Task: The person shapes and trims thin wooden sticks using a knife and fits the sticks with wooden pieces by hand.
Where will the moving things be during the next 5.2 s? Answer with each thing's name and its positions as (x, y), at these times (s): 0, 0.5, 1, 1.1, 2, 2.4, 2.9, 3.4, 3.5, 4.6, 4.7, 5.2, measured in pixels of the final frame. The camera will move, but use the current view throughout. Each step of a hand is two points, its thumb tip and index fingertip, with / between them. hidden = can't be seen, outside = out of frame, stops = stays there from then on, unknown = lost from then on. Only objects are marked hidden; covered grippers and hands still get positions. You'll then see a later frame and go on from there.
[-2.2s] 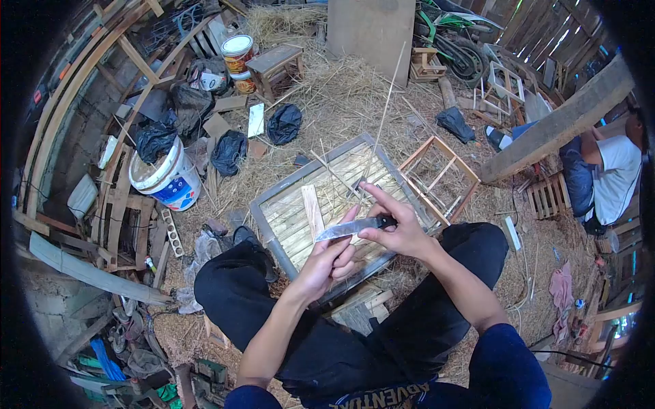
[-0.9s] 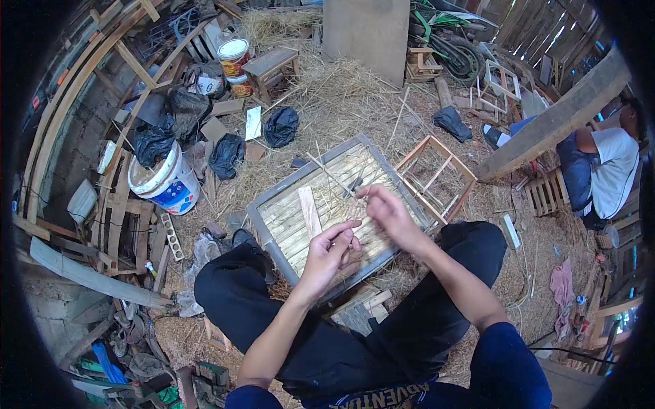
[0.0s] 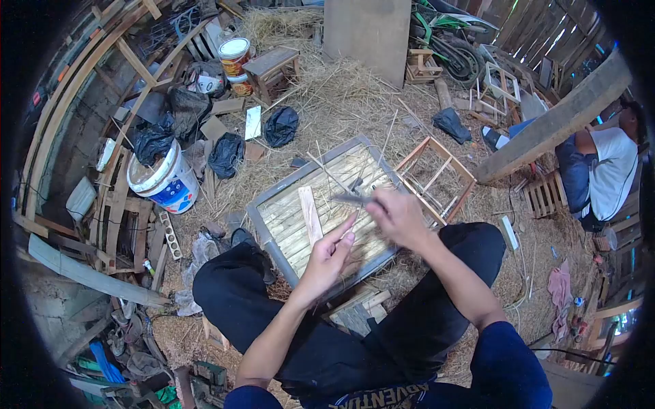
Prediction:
knife with black handle: (368, 202) (360, 223) (368, 211) (363, 218) (353, 235) (354, 229) (357, 230) (358, 231) (362, 225) (376, 212) (369, 226) (370, 219)
long thin wooden stick: (365, 191) (361, 210) (357, 182) (355, 200) (362, 187) (358, 171) (372, 175) (371, 183) (373, 178) (383, 181) (385, 185) (377, 183)
left hand: (354, 237)/(357, 218) (346, 234)/(355, 218) (344, 228)/(350, 210) (345, 230)/(349, 211) (347, 235)/(349, 215) (344, 230)/(344, 208) (347, 234)/(348, 212) (352, 234)/(351, 211) (352, 235)/(351, 210) (359, 240)/(362, 217) stops
right hand: (364, 207)/(375, 206) (353, 229)/(366, 219) (357, 221)/(372, 214) (352, 228)/(368, 220) (343, 239)/(357, 229) (348, 232)/(358, 226) (350, 237)/(362, 226) (350, 242)/(363, 225) (355, 234)/(369, 217) (372, 217)/(386, 216) (362, 233)/(379, 226) (358, 226)/(377, 214)

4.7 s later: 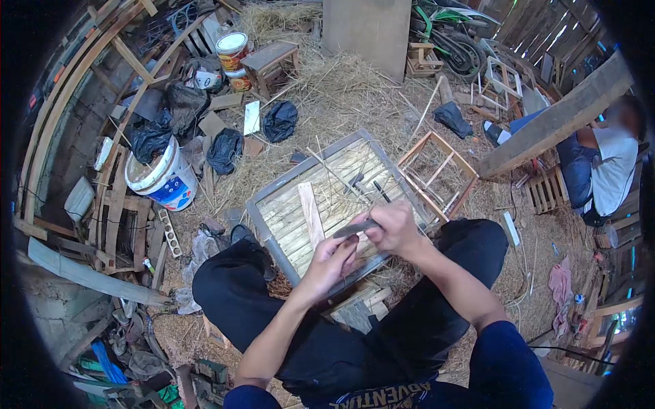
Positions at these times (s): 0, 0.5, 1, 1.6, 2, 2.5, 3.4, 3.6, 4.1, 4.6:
knife with black handle: (370, 224) (371, 217) (375, 216) (386, 188) (385, 194) (380, 204) (376, 207) (380, 205) (387, 193) (371, 204)
long thin wooden stick: (387, 182) (378, 179) (379, 174) (376, 178) (375, 173) (382, 175) (377, 178) (374, 182) (363, 179) (353, 190)
left hand: (357, 239)/(358, 215) (357, 236)/(359, 212) (355, 237)/(357, 206) (356, 238)/(358, 211) (356, 238)/(359, 213) (356, 240)/(361, 216) (353, 233)/(355, 240) (352, 233)/(355, 237) (350, 229)/(353, 204) (341, 225)/(347, 217)
right hand: (364, 232)/(382, 224) (360, 225)/(379, 212) (361, 229)/(383, 210) (369, 204)/(386, 192) (371, 205)/(389, 197) (367, 221)/(385, 205) (363, 220)/(384, 201) (363, 219)/(386, 200) (370, 204)/(394, 189) (358, 216)/(383, 200)

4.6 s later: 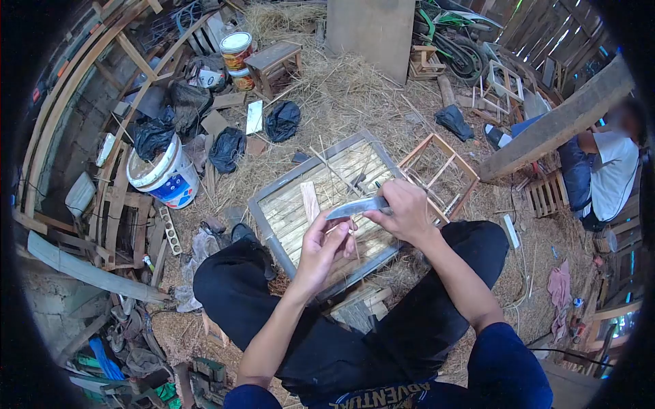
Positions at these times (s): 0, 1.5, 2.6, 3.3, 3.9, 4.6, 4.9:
knife with black handle: (374, 203) (362, 206) (368, 203) (371, 207) (361, 222) (362, 219) (382, 186)
long thin wooden stick: (356, 189) (357, 231) (348, 205) (358, 188) (362, 188) (352, 194) (367, 203)
left hand: (344, 223)/(350, 215) (331, 214)/(344, 216) (347, 224)/(350, 211) (350, 226)/(355, 211) (347, 228)/(354, 208) (344, 227)/(349, 204) (355, 235)/(360, 212)
right hand: (361, 215)/(386, 200) (355, 213)/(371, 203) (363, 208)/(368, 199) (362, 215)/(374, 204) (354, 228)/(366, 217) (360, 221)/(372, 215) (376, 191)/(387, 190)

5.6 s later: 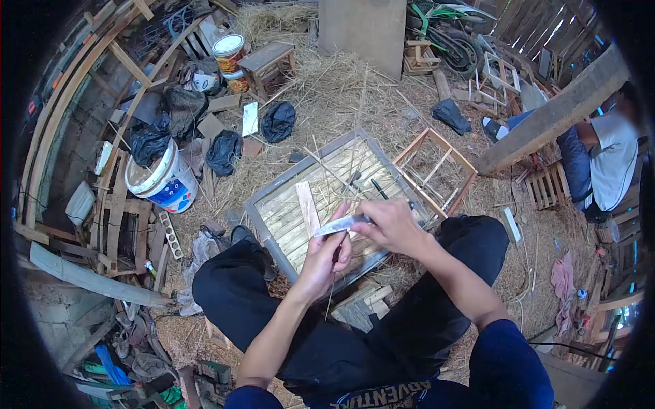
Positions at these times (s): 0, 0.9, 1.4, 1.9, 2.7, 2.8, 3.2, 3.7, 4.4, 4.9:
knife with black handle: (357, 220) (360, 225) (365, 220) (398, 163) (381, 183) (395, 178) (376, 185) (356, 212) (347, 221) (354, 211)
long thin wooden stick: (350, 190) (365, 195) (360, 199) (372, 205) (372, 202) (374, 203) (354, 236) (330, 249) (321, 235) (319, 231)
left hand: (344, 228)/(347, 204) (352, 234)/(353, 209) (350, 234)/(353, 210) (359, 241)/(366, 221) (361, 237)/(362, 220) (361, 240)/(361, 223) (349, 228)/(361, 221) (329, 220)/(335, 222) (315, 217)/(319, 210) (313, 214)/(314, 197)
right hand: (351, 228)/(366, 218) (353, 237)/(366, 219) (354, 236)/(372, 215) (389, 167)/(403, 166) (368, 196)/(373, 191) (379, 179)/(380, 178) (364, 193)/(361, 202) (348, 215)/(348, 216) (344, 221)/(353, 223) (348, 215)/(359, 214)

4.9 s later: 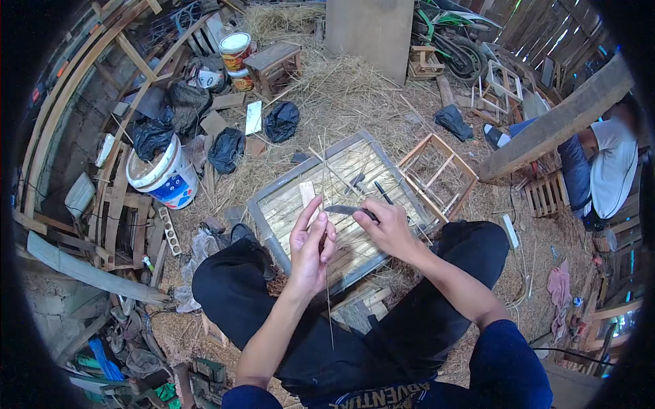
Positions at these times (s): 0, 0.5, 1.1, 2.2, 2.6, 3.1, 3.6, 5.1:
knife with black handle: (359, 212) (363, 211) (369, 220) (383, 183) (411, 168) (375, 205) (419, 169) (363, 229)
long thin wooden stick: (324, 230) (331, 227) (353, 231) (349, 237) (351, 235) (347, 243) (380, 214) (377, 185)
left hand: (320, 213)/(321, 197) (331, 219)/(331, 197) (355, 236)/(356, 208) (349, 231)/(358, 212) (346, 241)/(354, 223) (348, 238)/(358, 230) (357, 242)/(366, 236) (352, 239)/(355, 221)
right hand: (354, 216)/(364, 215) (355, 217)/(364, 215) (358, 234)/(372, 215) (379, 189)/(393, 188) (410, 168)/(415, 173) (360, 214)/(360, 210) (401, 167)/(400, 169) (353, 242)/(373, 225)

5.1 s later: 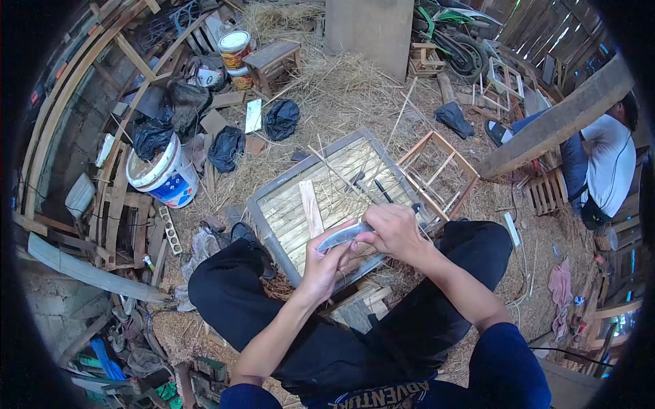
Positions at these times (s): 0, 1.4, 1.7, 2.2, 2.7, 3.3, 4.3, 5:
knife with black handle: (362, 228) (372, 216) (367, 210) (360, 230) (378, 204) (397, 198) (374, 184) (351, 181)
long thin wooden stick: (377, 184) (369, 198) (360, 193) (360, 206) (364, 206) (365, 225) (346, 204) (333, 198)
left hand: (351, 239)/(354, 220) (358, 242)/(362, 226) (351, 233)/(354, 217) (349, 232)/(352, 215) (363, 217)/(364, 196) (377, 206)/(384, 202) (352, 196)/(353, 183) (333, 200)/(336, 189)
right hand: (352, 242)/(373, 224) (366, 221)/(384, 217) (359, 217)/(375, 212) (352, 234)/(370, 225) (370, 213)/(389, 205) (394, 200)/(402, 194) (370, 184)/(368, 172) (354, 180)/(360, 182)

